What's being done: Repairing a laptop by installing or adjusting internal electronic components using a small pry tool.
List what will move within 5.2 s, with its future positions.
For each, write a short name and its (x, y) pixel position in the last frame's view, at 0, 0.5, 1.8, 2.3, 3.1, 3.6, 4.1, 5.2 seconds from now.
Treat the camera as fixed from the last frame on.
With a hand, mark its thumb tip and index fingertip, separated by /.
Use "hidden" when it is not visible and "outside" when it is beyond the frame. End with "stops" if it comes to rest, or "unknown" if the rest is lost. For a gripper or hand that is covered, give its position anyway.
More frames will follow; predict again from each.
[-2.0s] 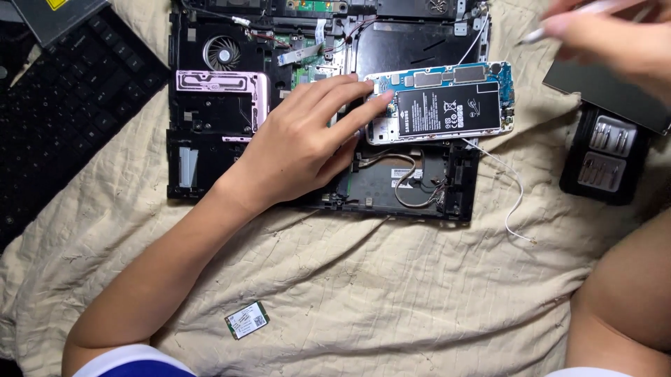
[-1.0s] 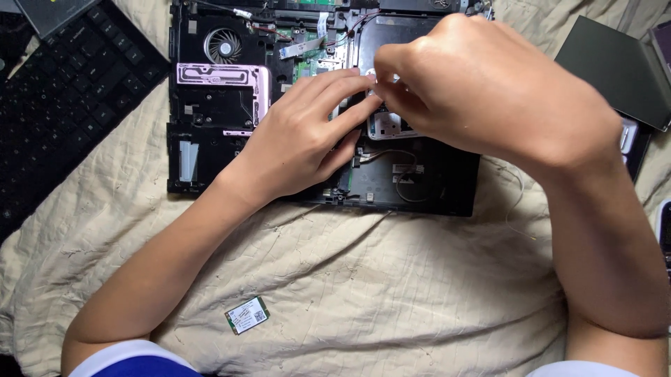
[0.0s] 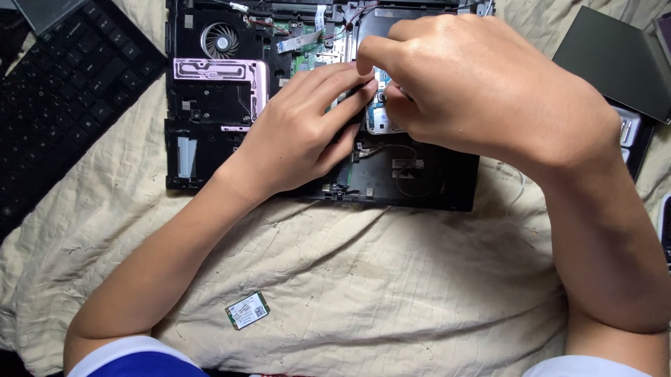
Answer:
right hand: (395, 90)/(409, 79) (406, 89)/(430, 88) (376, 80)/(411, 72) (379, 82)/(405, 70) (393, 88)/(405, 65) (390, 87)/(398, 67) (387, 79)/(403, 69) (375, 67)/(382, 50)

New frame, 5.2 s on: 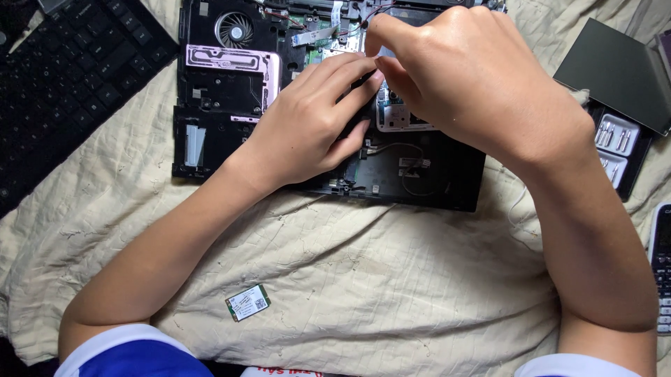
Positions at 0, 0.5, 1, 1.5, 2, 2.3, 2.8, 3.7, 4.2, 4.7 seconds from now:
right hand: (390, 65)/(398, 48) (400, 76)/(393, 49) (387, 66)/(403, 55) (389, 58)/(403, 54) (385, 80)/(346, 54) (378, 57)/(390, 51) (394, 67)/(329, 48) (387, 71)/(387, 60) (386, 74)/(394, 57) (402, 83)/(403, 64)

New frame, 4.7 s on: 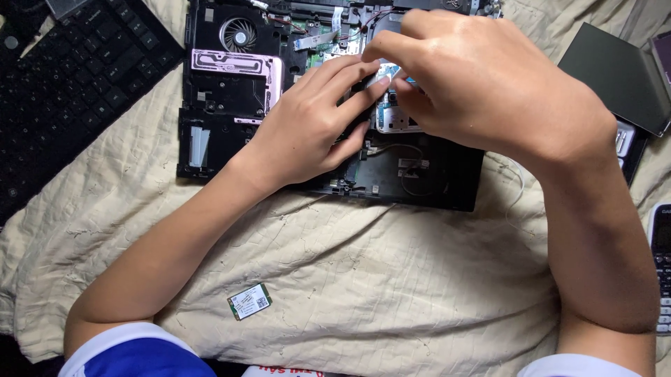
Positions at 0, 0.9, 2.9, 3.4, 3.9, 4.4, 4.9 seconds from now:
opened Samsung phone with black battery: (394, 115) (401, 114) (447, 93) (447, 100) (447, 98) (429, 92) (430, 92)
white precision screwdriver: (399, 78) hidden hidden (543, 138) (535, 149) (527, 165) (523, 163)
pink plastic phone midframe: (237, 67) (237, 67) (237, 67) (237, 67) (237, 67) (237, 67) (232, 50)
left hand: (367, 118)/(383, 84) (368, 119)/(381, 87) (366, 117)/(384, 79) (368, 119)/(383, 74) (388, 135)/(384, 68) (384, 134)/(381, 57) (381, 87)/(391, 37)
right hand: (401, 85)/(401, 66) (395, 74)/(410, 70) (605, 67)/(588, 97) (532, 124)/(538, 87) (517, 133)/(523, 100) (500, 142)/(497, 123) (498, 143)/(492, 128)

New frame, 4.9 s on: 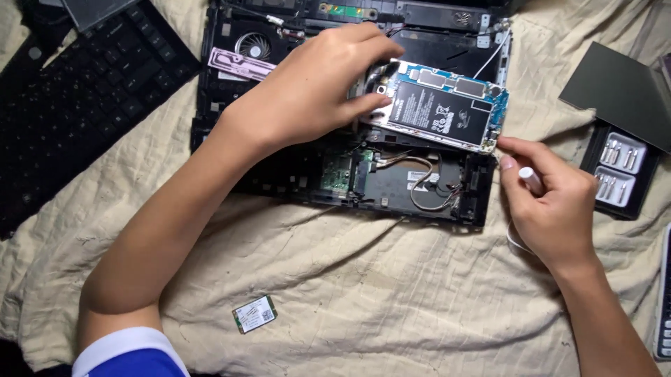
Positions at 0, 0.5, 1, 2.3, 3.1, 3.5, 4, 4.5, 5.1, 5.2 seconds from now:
opened Samsung phone with black battery: (436, 109) (438, 101) (442, 106) (461, 124) (455, 129) stops
white precision screwdriver: (530, 180) (535, 178) (530, 186) (560, 167) (551, 169) (549, 169) (549, 169) (550, 169) (545, 168) (553, 166)
blue phone circuit board: (445, 83) (450, 78) (453, 81) (477, 98) (468, 103) (466, 103) (467, 103) (469, 101) (476, 98) (476, 97)
left hand: (388, 103)/(399, 55) (383, 101)/(389, 60) (385, 71)/(398, 56) (404, 115)/(412, 104) (386, 122)/(400, 101) (381, 121)/(395, 100) (384, 122)/(398, 100) (390, 112)/(401, 103) (401, 130)/(405, 99) (401, 128)/(404, 102)
right hand: (505, 160)/(499, 144) (507, 160)/(500, 144) (506, 166)/(502, 149) (520, 151)/(517, 166) (515, 156)/(513, 172) (514, 157)/(513, 175) (514, 156)/(515, 174) (515, 156)/(514, 174) (512, 155)/(513, 171) (519, 151)/(512, 169)

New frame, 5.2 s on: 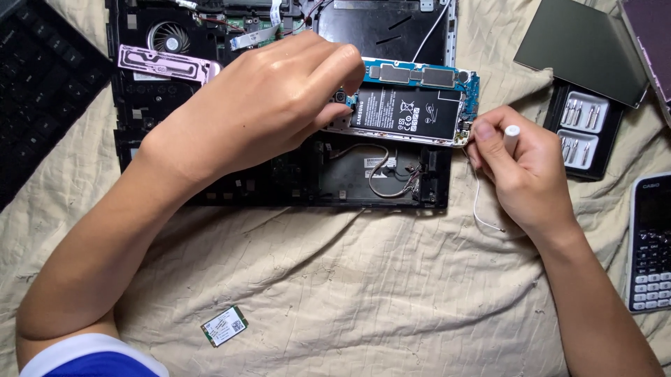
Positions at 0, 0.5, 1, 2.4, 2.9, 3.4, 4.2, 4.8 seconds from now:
opened Samsung phone with black battery: (403, 108) (402, 106) (398, 105) (399, 98) (396, 98) stops
white precision screwdriver: (511, 139) (510, 139) (508, 140) (503, 149) (500, 152) stops
blue phone circuit board: (415, 75) (420, 74) (417, 78) (412, 64) (409, 67) stops
left hand: (342, 117)/(336, 89) (348, 91)/(335, 84) (346, 85)/(334, 85) (349, 92)/(350, 62) (344, 94)/(347, 61) stops
right hand: (475, 127)/(470, 146) (476, 125)/(471, 148) (474, 127)/(469, 147) (475, 127)/(476, 115) (473, 130)/(474, 119) (473, 129)/(476, 119) (472, 129)/(471, 114) (472, 129)/(471, 110)

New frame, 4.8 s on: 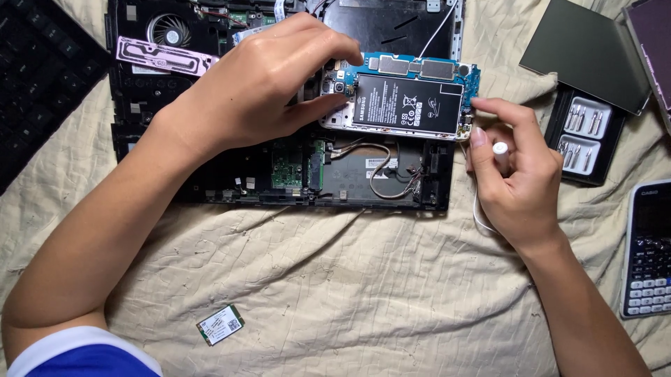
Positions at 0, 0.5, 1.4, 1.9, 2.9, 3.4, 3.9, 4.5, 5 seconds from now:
white precision screwdriver: (501, 156) (501, 156) (499, 158) (501, 158) (493, 161) (492, 162) (491, 163) (480, 166) (477, 165)
left hand: (346, 93)/(352, 59) (345, 93)/(352, 59) (344, 95)/(351, 61) (347, 94)/(351, 61) (345, 96)/(351, 61) (346, 94)/(350, 63) (347, 96)/(349, 64) (345, 96)/(346, 72) (343, 96)/(336, 92)
right hand: (478, 132)/(477, 113) (477, 133)/(476, 117) (477, 133)/(479, 110) (476, 133)/(495, 128) (469, 139)/(486, 132) (471, 140)/(476, 125) (469, 143)/(483, 106) (465, 153)/(439, 127) (468, 151)/(440, 126)

